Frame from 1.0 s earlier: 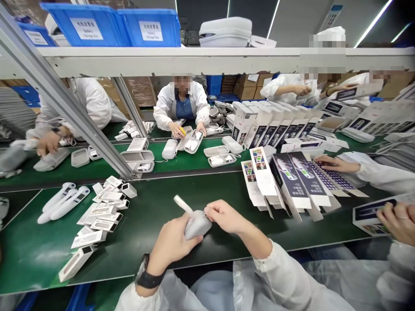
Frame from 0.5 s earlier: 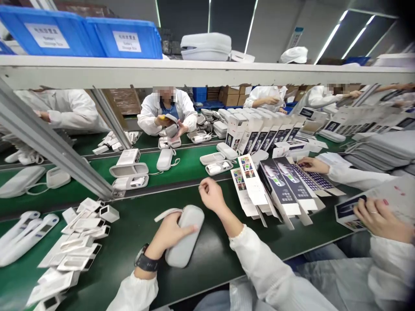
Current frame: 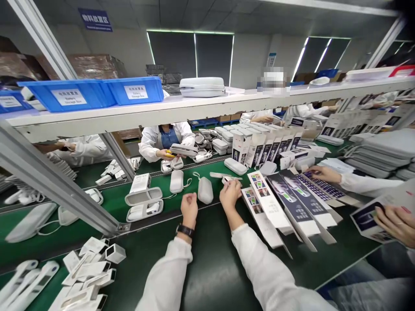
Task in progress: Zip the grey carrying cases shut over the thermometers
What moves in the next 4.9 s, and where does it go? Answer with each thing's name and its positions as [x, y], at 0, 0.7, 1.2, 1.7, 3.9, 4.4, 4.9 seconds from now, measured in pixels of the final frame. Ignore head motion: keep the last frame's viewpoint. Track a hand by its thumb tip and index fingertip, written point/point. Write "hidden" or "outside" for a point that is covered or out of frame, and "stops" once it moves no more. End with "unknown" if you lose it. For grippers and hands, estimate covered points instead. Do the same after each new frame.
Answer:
grey zippered carrying case: [228, 181] outside outside outside [240, 192] stops
grey zippered carrying case: [145, 204] [145, 204] [145, 204] [145, 204] outside outside outside
left hand: [196, 190]/[197, 190] [172, 250]/[179, 232] [156, 291]/[162, 263] outside/[191, 290] outside outside outside
right hand: [226, 185]/[226, 183] [205, 278]/[203, 272] [201, 289]/[206, 299] [201, 282]/[215, 296] unknown

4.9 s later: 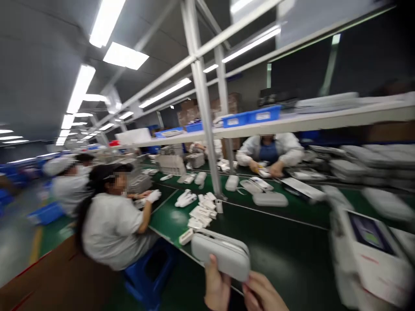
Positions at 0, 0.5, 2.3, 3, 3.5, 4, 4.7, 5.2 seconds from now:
grey zippered carrying case: [220, 254] [256, 251] [269, 190] stops
grey zippered carrying case: [256, 185] [256, 185] [294, 185] [283, 233] [268, 236] [257, 232] [247, 233] [252, 240]
left hand: [207, 255]/[214, 243] [256, 268]/[239, 249] [302, 190]/[300, 186] [273, 234]/[274, 241] [258, 219]/[268, 225] [251, 229]/[253, 224] [240, 231]/[240, 223] [248, 242]/[243, 230]
right hand: [247, 272]/[249, 290] [287, 268]/[299, 294] outside [313, 234]/[282, 228] [287, 253]/[271, 243] [274, 252]/[270, 256] [283, 249]/[290, 265] [294, 249]/[305, 269]

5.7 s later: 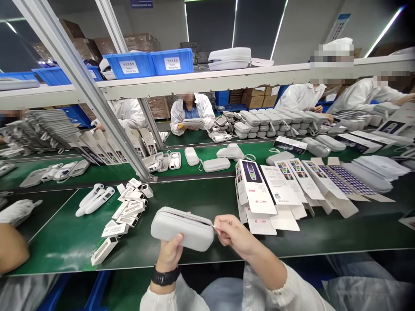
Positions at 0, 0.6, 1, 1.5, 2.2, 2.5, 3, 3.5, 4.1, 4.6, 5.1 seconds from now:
grey zippered carrying case: [182, 229] [200, 243] [196, 235] [205, 246] [224, 163] stops
grey zippered carrying case: [153, 162] [153, 162] [153, 162] [153, 162] [183, 157] [185, 154] [216, 191] [205, 222] [190, 218] [182, 219] [214, 233]
left hand: [179, 231]/[179, 212] [208, 254]/[207, 232] [197, 236]/[189, 214] [212, 256]/[207, 240] [196, 161]/[192, 156] [185, 164]/[185, 158] [202, 211]/[198, 192] [190, 206]/[199, 201] [169, 219]/[187, 202] [167, 219]/[174, 205] [220, 248]/[214, 223]
right hand: [213, 225]/[221, 234] [215, 220]/[224, 225] [208, 219]/[219, 229] [207, 229]/[215, 237] [214, 224]/[221, 229] unknown

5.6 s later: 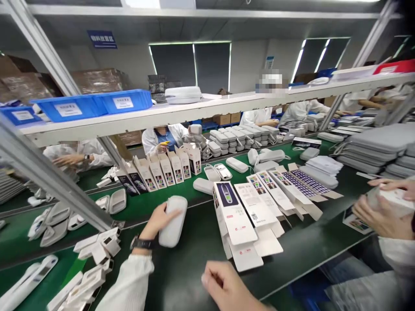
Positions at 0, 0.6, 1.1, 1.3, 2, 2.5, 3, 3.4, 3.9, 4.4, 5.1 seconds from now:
grey zippered carrying case: [173, 221] [189, 185] stops
grey zippered carrying case: [218, 172] [214, 164] [209, 154] [162, 214] [140, 231] [145, 217] [141, 216] [158, 240] [170, 275] [188, 199] [221, 177]
grey zippered carrying case: hidden hidden hidden hidden [126, 195] [126, 195] [126, 195] [126, 195] [126, 195] [126, 195] [192, 177]
right hand: [202, 282]/[212, 297] [332, 211]/[328, 207] [263, 229]/[249, 224] [203, 228]/[185, 226] [177, 229]/[174, 224] [167, 237]/[169, 249] [174, 230]/[176, 242] [179, 227]/[181, 237] [179, 249]/[185, 256] [177, 235]/[178, 243] [216, 215]/[209, 224]

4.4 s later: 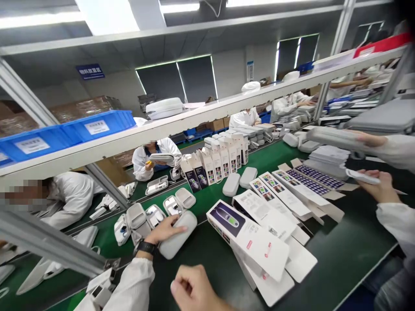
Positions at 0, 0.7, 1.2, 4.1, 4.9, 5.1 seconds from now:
grey zippered carrying case: [178, 234] [292, 158] stops
grey zippered carrying case: [179, 201] [189, 195] [169, 203] [152, 267] [168, 235] [189, 206]
left hand: [186, 229]/[183, 223] [185, 190]/[182, 188] [164, 192]/[163, 192] [154, 249]/[161, 248] [174, 222]/[174, 222] [188, 200]/[178, 198]
right hand: [175, 279]/[178, 290] [220, 244]/[214, 256] [191, 242]/[186, 249] [178, 297]/[177, 302] [184, 285]/[184, 281] [180, 288]/[182, 279]

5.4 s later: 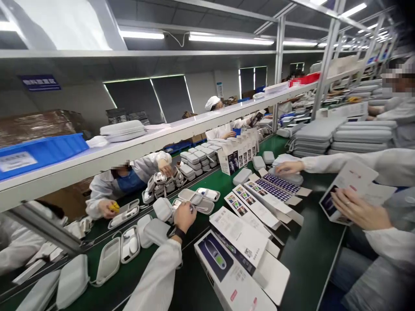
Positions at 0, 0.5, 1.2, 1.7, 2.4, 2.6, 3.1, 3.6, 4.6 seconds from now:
grey zippered carrying case: [191, 199] [197, 197] [180, 177] [165, 285] [138, 302] [136, 310] [135, 309] outside outside
grey zippered carrying case: hidden hidden [188, 195] outside outside stops
left hand: [196, 209]/[194, 206] [209, 211]/[210, 205] [188, 171]/[187, 173] outside outside outside/[127, 303] outside outside outside
right hand: [286, 225]/[271, 240] [343, 197]/[331, 198] [316, 202]/[310, 214] [191, 260]/[169, 274] outside/[148, 284] outside outside outside outside

